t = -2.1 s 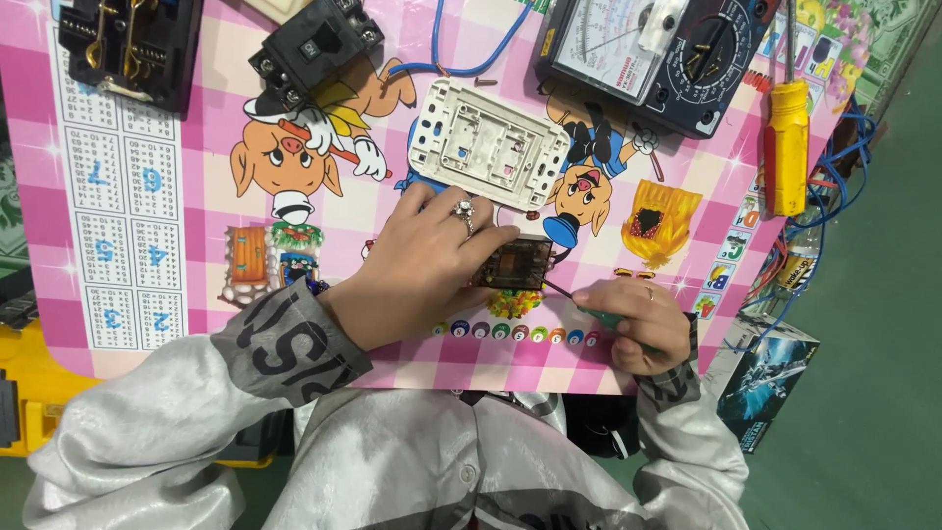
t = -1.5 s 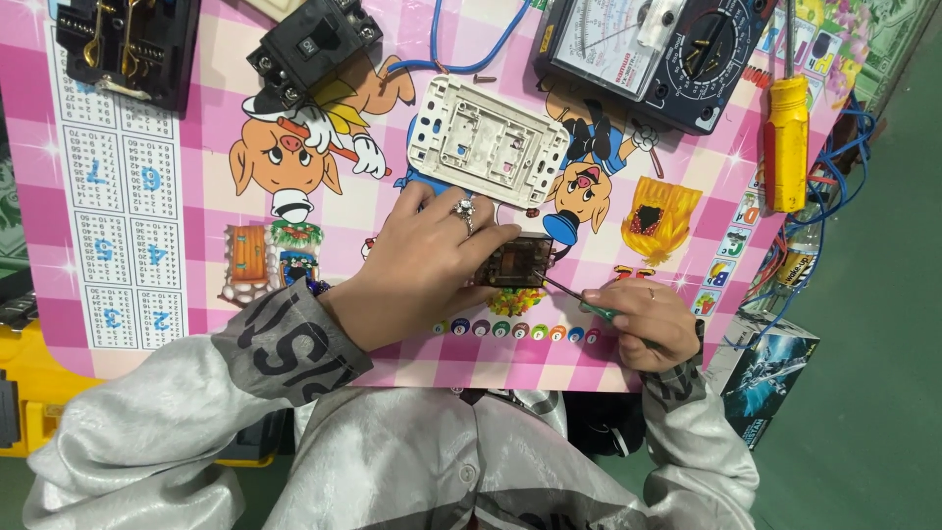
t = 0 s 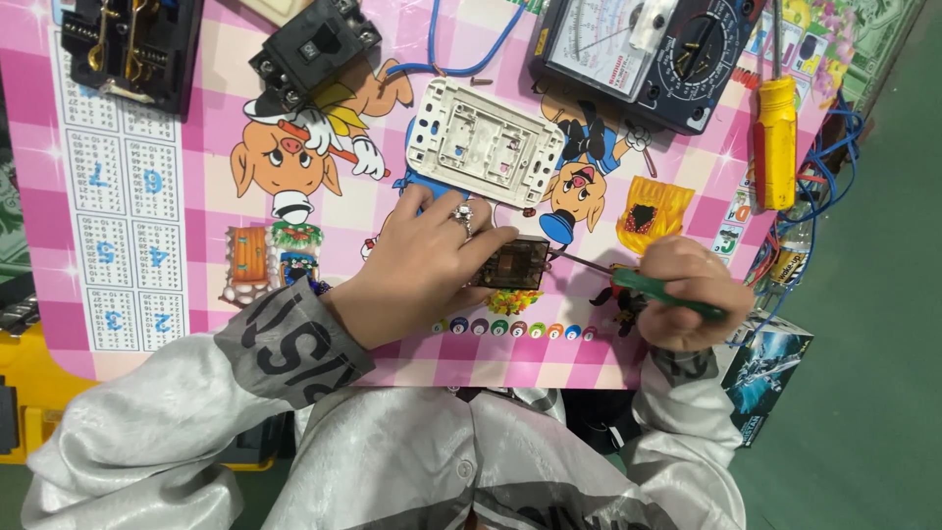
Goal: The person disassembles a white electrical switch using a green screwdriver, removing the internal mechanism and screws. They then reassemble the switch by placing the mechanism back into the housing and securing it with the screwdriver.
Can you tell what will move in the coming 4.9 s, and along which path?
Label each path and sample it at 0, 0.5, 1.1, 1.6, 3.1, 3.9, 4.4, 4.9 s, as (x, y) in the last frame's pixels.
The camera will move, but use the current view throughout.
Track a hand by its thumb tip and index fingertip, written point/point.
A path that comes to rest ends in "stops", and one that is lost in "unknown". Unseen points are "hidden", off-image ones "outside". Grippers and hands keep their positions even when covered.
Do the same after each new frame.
green-handled screwdriver: (630, 278) (595, 280) (605, 273) (586, 276) (671, 233) (661, 230) (594, 186) (607, 186)
dark translucent switch mechanism: (514, 264) (511, 264) (509, 264) (510, 250) (513, 251) (513, 244) (519, 247) (526, 270)
left hand: (482, 291)/(506, 232) (483, 290)/(510, 230) (479, 294)/(508, 231) (494, 282)/(506, 217) (508, 250)/(497, 242) (503, 251)/(497, 197) (495, 269)/(505, 207) (517, 307)/(510, 240)
right hand: (689, 317)/(685, 295) (628, 298)/(619, 289) (644, 281)/(618, 275) (598, 304)/(598, 283) (711, 272)/(715, 247) (703, 279)/(699, 248) (596, 229)/(605, 211) (550, 297)/(552, 294)

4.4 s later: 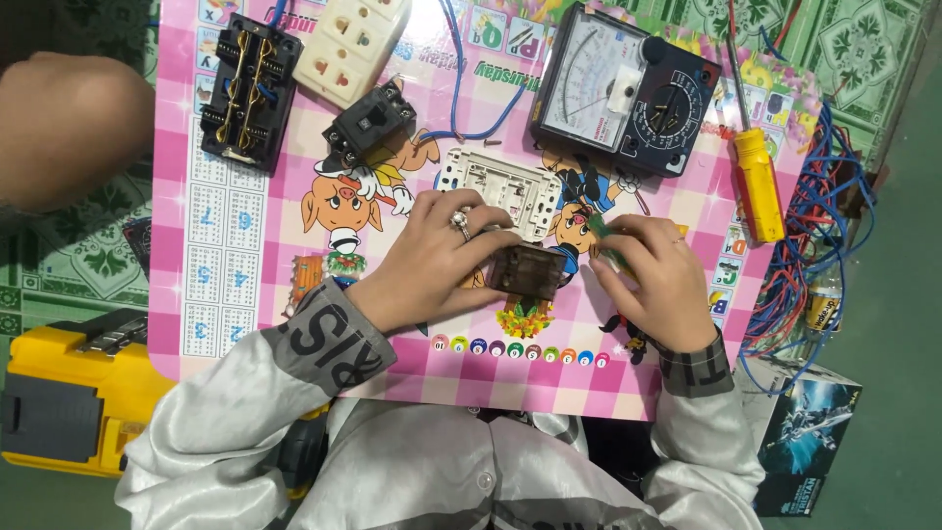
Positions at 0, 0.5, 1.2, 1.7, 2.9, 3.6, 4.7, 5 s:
dark translucent switch mechanism: (527, 272) (533, 290) (590, 288) (580, 280) (546, 282) (512, 283) (508, 278) (506, 276)
white switch housing: (497, 193) (497, 193) (500, 197) (500, 272) (489, 272) (497, 271) stops
left hand: (507, 292)/(514, 238) (524, 321)/(517, 263) (508, 334)/(512, 234) (520, 308)/(523, 254) (456, 309)/(474, 236) (460, 301)/(479, 244) (471, 292)/(476, 248) (469, 291)/(473, 246)
right hand: (596, 259)/(604, 244) (556, 317)/(555, 311) (595, 314)/(603, 306) (595, 297)/(612, 273) (572, 287)/(568, 266) (536, 290)/(533, 272) (528, 278)/(543, 254) (520, 275)/(534, 252)

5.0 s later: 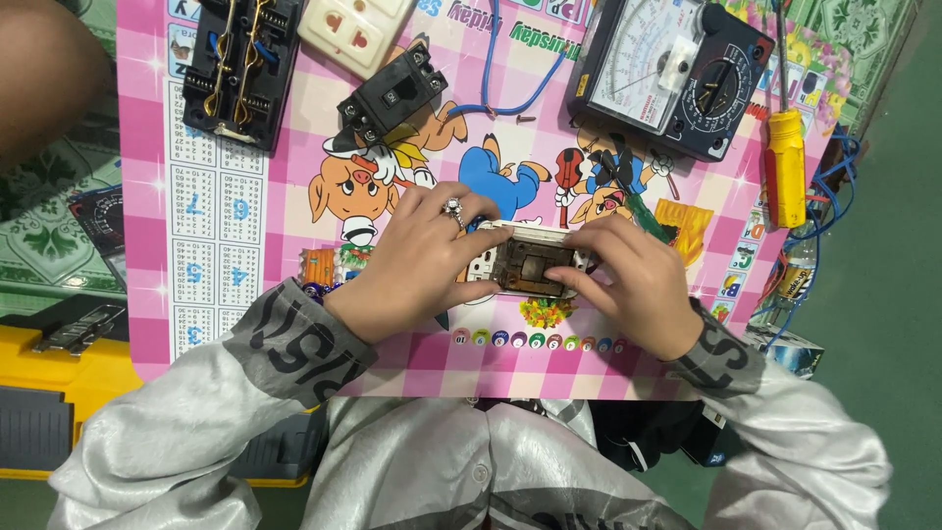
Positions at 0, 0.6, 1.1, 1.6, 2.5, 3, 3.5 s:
dark translucent switch mechanism: (536, 266) (532, 264) (531, 263) (545, 269) (553, 267) (560, 267) (546, 266)
white switch housing: (530, 259) (526, 258) (528, 259) (540, 260) stops
left hand: (496, 283)/(502, 235) (498, 283)/(505, 233) (489, 296)/(511, 219) (533, 301)/(536, 282) (552, 308)/(547, 282) (553, 294)/(549, 277) (543, 305)/(543, 285)
right hand: (551, 266)/(566, 241) (544, 291)/(549, 259) (545, 293)/(547, 259) (552, 296)/(553, 258) (563, 309)/(583, 238) (546, 287)/(567, 243) (680, 239)/(677, 229)

